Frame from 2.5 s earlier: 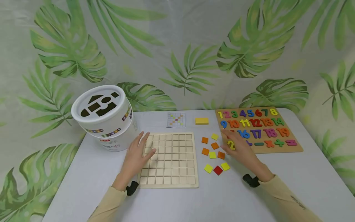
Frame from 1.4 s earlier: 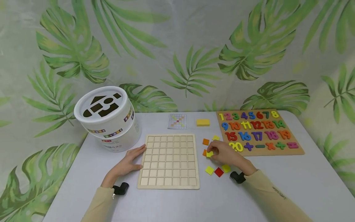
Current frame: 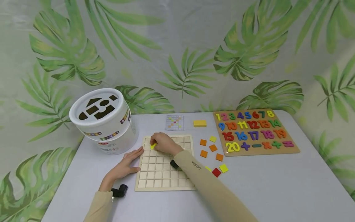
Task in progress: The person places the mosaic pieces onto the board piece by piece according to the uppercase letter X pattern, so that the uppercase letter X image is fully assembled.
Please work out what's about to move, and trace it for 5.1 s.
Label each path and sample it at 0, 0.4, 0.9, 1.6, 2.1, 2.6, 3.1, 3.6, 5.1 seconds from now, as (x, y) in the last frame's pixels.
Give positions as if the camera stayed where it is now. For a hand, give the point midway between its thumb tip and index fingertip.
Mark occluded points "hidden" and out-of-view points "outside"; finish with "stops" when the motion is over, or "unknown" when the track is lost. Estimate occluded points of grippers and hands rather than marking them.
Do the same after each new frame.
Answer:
orange square tile: (203, 142) (203, 142) (203, 142) (181, 145) stops
yellow square tile: (213, 139) (213, 139) (213, 139) (213, 139) (213, 139) (213, 139) (184, 143) (160, 152) (160, 152)
orange square tile: (204, 154) (204, 154) (204, 154) (204, 154) (204, 154) (204, 154) (204, 154) (204, 154) (192, 150)
right hand: (156, 146) (175, 140) (205, 143) (183, 144) (194, 139) (214, 139) (186, 143) (163, 152) (192, 151)

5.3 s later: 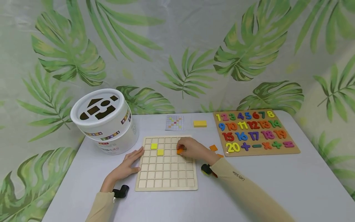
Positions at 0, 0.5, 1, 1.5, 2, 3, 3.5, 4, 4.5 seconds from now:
red square tile: (215, 175) (215, 175) (215, 175) (215, 175) (215, 171) (167, 158) stops
right hand: (181, 151) (176, 152) (201, 148) (220, 167) (217, 171) (170, 159) (189, 153) (226, 166) (224, 165)

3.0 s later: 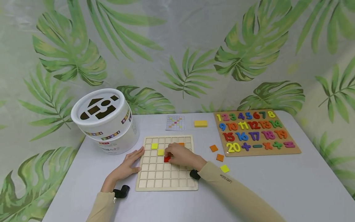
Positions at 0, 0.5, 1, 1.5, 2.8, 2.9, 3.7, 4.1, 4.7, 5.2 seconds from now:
orange square tile: (220, 157) (220, 157) (220, 157) (220, 157) (178, 158) (172, 160) (160, 167) stops
yellow square tile: (225, 168) (225, 168) (225, 168) (221, 168) (222, 166) (222, 166) (222, 166) (221, 166) (220, 166) (192, 164)
right hand: (171, 159) (189, 153) (226, 166) (225, 166) (181, 159) (175, 160) (168, 162) (206, 160) (222, 166) (194, 165)

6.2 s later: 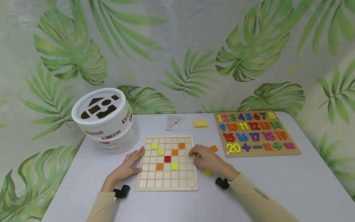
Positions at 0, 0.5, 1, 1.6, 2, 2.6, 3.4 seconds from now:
orange square tile: (214, 149) (214, 149) (204, 152) (159, 170) (151, 175) stops
right hand: (193, 158) (216, 149) (206, 153) (162, 170) (154, 175) (194, 165) (204, 171)

